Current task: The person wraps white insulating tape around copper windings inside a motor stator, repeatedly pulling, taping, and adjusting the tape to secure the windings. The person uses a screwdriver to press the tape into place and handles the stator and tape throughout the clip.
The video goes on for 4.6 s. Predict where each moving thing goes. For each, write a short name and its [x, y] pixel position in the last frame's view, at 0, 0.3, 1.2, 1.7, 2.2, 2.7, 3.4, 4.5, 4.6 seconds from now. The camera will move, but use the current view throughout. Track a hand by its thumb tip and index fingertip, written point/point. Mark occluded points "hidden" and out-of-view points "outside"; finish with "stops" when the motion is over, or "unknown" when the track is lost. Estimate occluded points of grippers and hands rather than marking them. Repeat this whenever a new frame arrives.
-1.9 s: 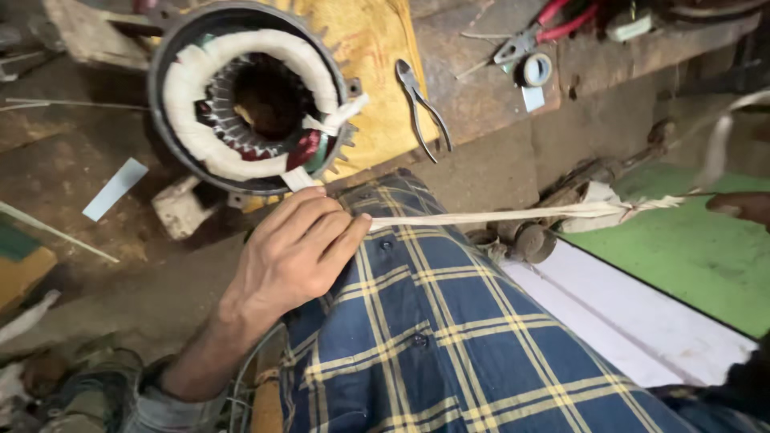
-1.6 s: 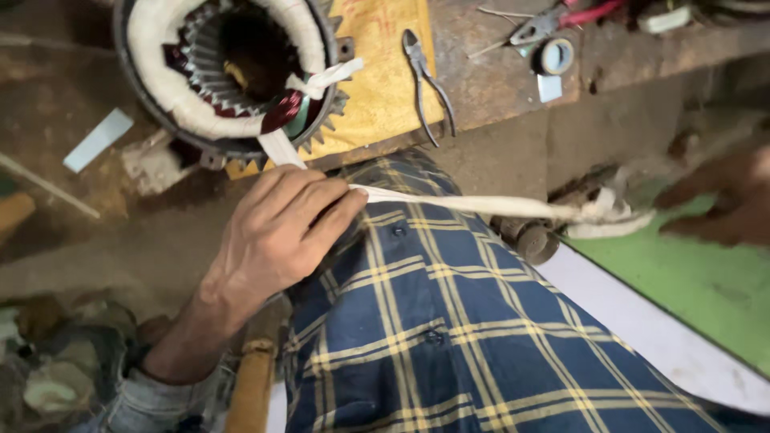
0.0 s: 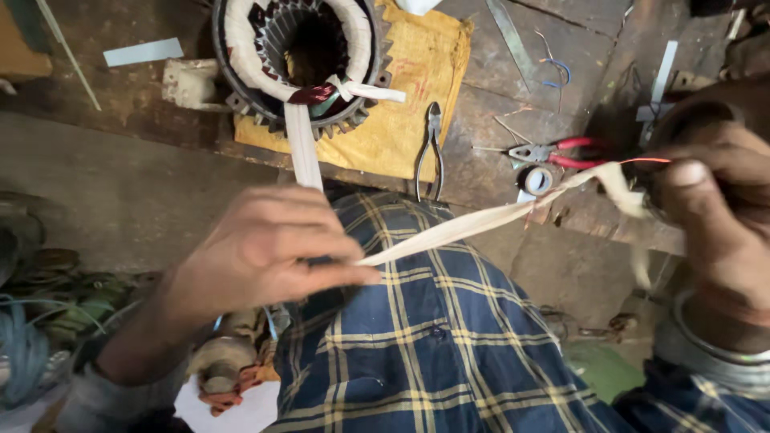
motor stator with copper windings: [301, 51] [301, 51] [339, 97] [360, 116] [382, 129] [375, 136] [385, 132] [377, 124] [364, 127]
white cloth tape strip: [439, 235] [376, 250] [225, 144] [271, 167] [300, 148] [312, 144] [376, 127] [357, 69] [357, 69]
thin red wire needle: [638, 161] hidden hidden [482, 178] [418, 112] [400, 100] [359, 59] hidden hidden
left hand: [372, 288]/[361, 261] [359, 280]/[349, 227] [274, 184]/[273, 176] [252, 146]/[275, 113] [261, 130]/[275, 100] [263, 129]/[268, 109] [274, 149]/[279, 128] [307, 39]/outside [307, 24]/outside
right hand: [665, 202]/[656, 194] [560, 219]/[557, 218] [429, 170]/[461, 117] [517, 225]/[511, 166] [472, 142]/[438, 98] [449, 136]/[419, 78] [388, 86]/[381, 30] [404, 42]/[412, 24] [366, 107]/[359, 81]

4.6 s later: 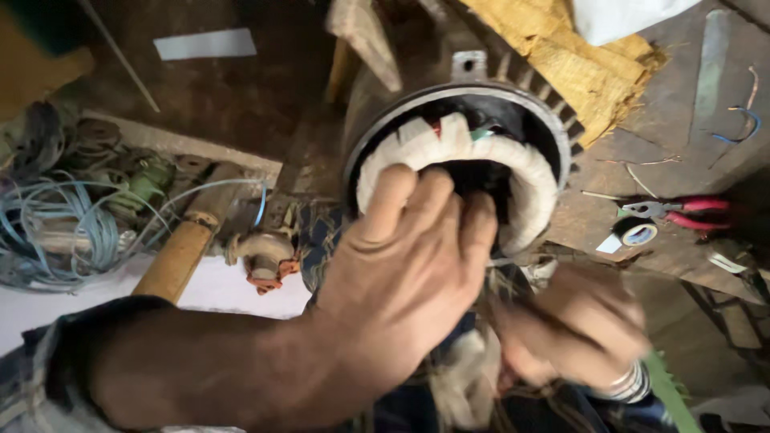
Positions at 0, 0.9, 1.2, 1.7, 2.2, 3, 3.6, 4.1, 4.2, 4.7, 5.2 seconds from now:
motor stator with copper windings: [455, 150] [455, 143] [449, 146] [459, 149] [455, 148] [455, 144] [456, 150] [443, 160] [440, 168] stops
white cloth tape strip: [467, 373] [445, 315] [445, 319] [435, 311] [438, 313] [439, 302] [458, 277] [463, 323] [487, 340] [497, 345] [504, 343]
thin red wire needle: hidden hidden hidden hidden hidden hidden [488, 265] [506, 285] [510, 289] [530, 309] [496, 265]
left hand: [461, 234]/[461, 178] [422, 208]/[400, 202] [423, 209]/[391, 226] [434, 236]/[421, 233] [434, 229]/[421, 230] [419, 228]/[406, 241] [441, 239]/[441, 230] [438, 286]/[437, 260] [435, 300]/[435, 267] [431, 312]/[439, 280] [427, 311]/[437, 281]
right hand: [495, 315]/[499, 302] [481, 279]/[461, 267] [478, 279]/[472, 269] [462, 272]/[466, 227] [470, 272]/[461, 241] [470, 268]/[484, 246] [490, 273]/[500, 214] [545, 359]/[544, 345] [548, 366]/[547, 351] [560, 367]/[559, 342] [504, 320]/[520, 271]

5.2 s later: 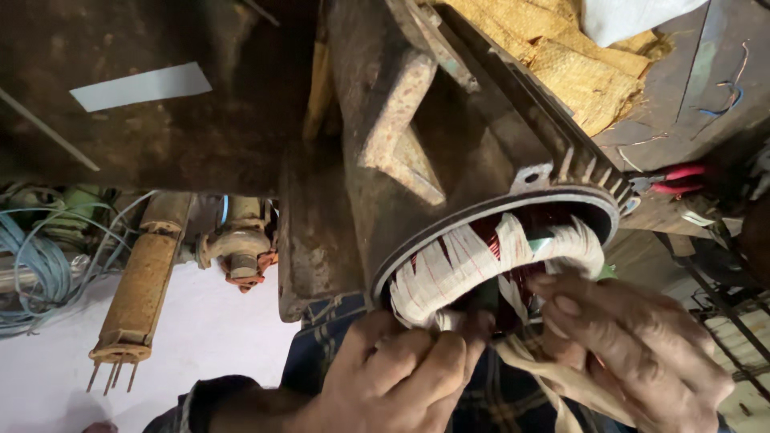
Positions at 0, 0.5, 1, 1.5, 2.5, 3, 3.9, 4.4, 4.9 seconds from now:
motor stator with copper windings: [469, 192] [468, 195] [469, 196] [463, 192] [447, 242] [457, 265] [468, 258] stops
white cloth tape strip: [559, 379] [568, 378] [549, 366] [431, 310] [473, 349] [480, 265] [498, 260] [496, 261] [503, 260]
thin red wire needle: [538, 295] hidden hidden hidden hidden hidden hidden [572, 414] [496, 360]
left hand: [471, 350]/[482, 324] [464, 362]/[474, 331] [466, 356]/[468, 332] [445, 325]/[441, 301] [391, 305]/[441, 282] [436, 316]/[420, 295] [444, 309]/[434, 284] [450, 314]/[436, 292] [448, 316]/[452, 291]
right hand: [551, 349]/[570, 306] [526, 320]/[560, 283] [496, 303]/[500, 289] [455, 269]/[443, 264] [463, 419]/[459, 404] [480, 365]/[509, 348] [466, 285]/[477, 291] [614, 431]/[605, 406] [557, 390]/[551, 384]

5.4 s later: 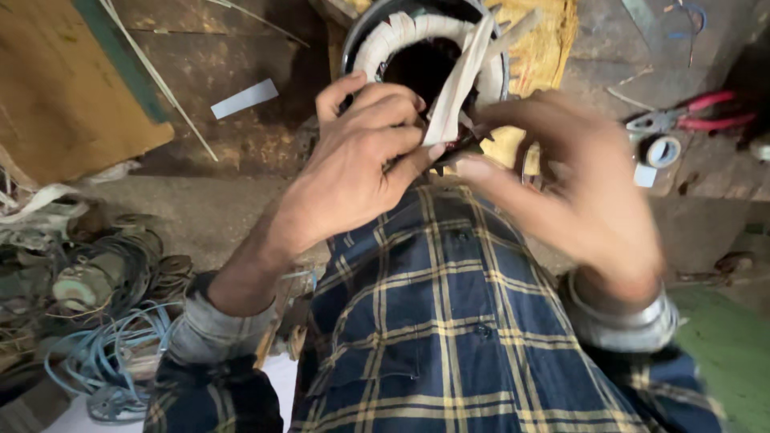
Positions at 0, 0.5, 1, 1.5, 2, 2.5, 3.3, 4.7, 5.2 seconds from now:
white cloth tape strip: [460, 82] [492, 113] [507, 120] [488, 81] [500, 85] [478, 74] [446, 97] [449, 119] [531, 268]
left hand: [431, 157]/[420, 153] [429, 187]/[440, 136] [427, 177]/[450, 146] [437, 155]/[433, 148] [441, 147]/[436, 140] [450, 142]/[415, 122] [437, 149]/[432, 136] [443, 144]/[438, 133] [455, 133]/[447, 133]
right hand: [471, 157]/[495, 113] [497, 167]/[484, 171] [507, 170]/[504, 187] [492, 97]/[489, 127] [465, 123]/[472, 112] [459, 114]/[470, 86] [473, 194]/[474, 222] [471, 196]/[479, 210] [539, 224]/[528, 235]

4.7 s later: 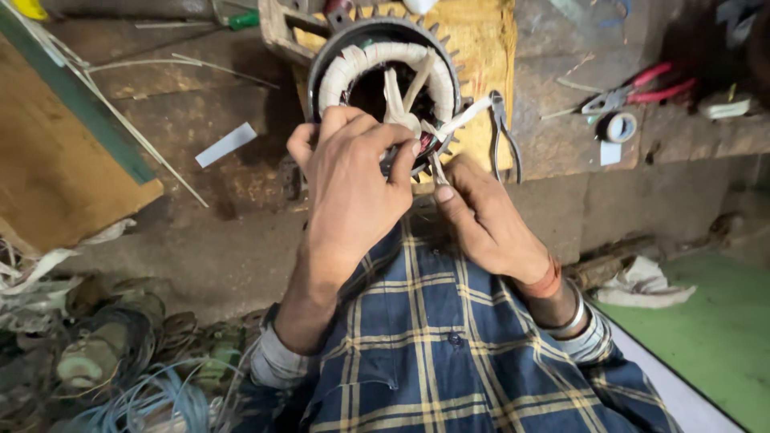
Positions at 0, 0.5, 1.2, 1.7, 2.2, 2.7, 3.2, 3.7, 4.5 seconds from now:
motor stator with copper windings: [385, 94] [382, 87] [388, 84] [387, 81] [389, 81] [395, 80] [381, 88] [391, 89] [391, 94]
white cloth tape strip: [415, 126] [516, 247] [442, 163] [464, 156] [468, 161] [474, 174] [465, 185] [506, 213] [505, 209]
left hand: [413, 149]/[408, 140] [423, 138]/[415, 138] [419, 137]/[408, 135] [412, 131]/[407, 126] [491, 65]/[416, 111] [494, 107]/[429, 108] [474, 87]/[419, 109] [458, 176]/[462, 163] [435, 198]/[439, 192]
right hand: [448, 191]/[459, 203] [517, 206]/[510, 219] [476, 171]/[472, 186] [483, 170]/[479, 184] [490, 178]/[491, 186] [491, 191]/[497, 200] [485, 200]/[489, 210] [627, 262]/[582, 282] [597, 263]/[591, 236]

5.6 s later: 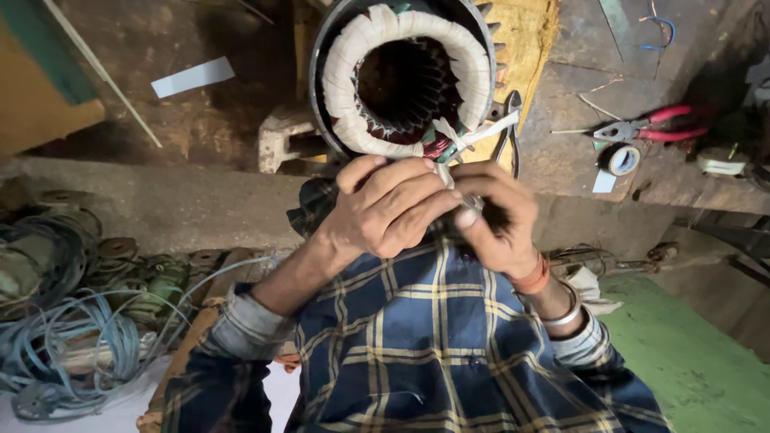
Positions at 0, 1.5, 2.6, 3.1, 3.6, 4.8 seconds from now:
white cloth tape strip: [448, 180] [556, 264] [622, 265] [602, 317] [583, 336] [641, 297]
thin red wire needle: hidden hidden outside outside [758, 357] hidden
left hand: [446, 203]/[455, 188] [457, 194]/[466, 187] [576, 275]/[588, 252] [581, 340]/[601, 303] [553, 352]/[546, 318] [653, 383]/[659, 305]
right hand: [453, 211]/[455, 189] [654, 354]/[638, 340] [677, 271]/[664, 240] [648, 314]/[626, 296] [693, 319]/[627, 296] [644, 303]/[604, 282]

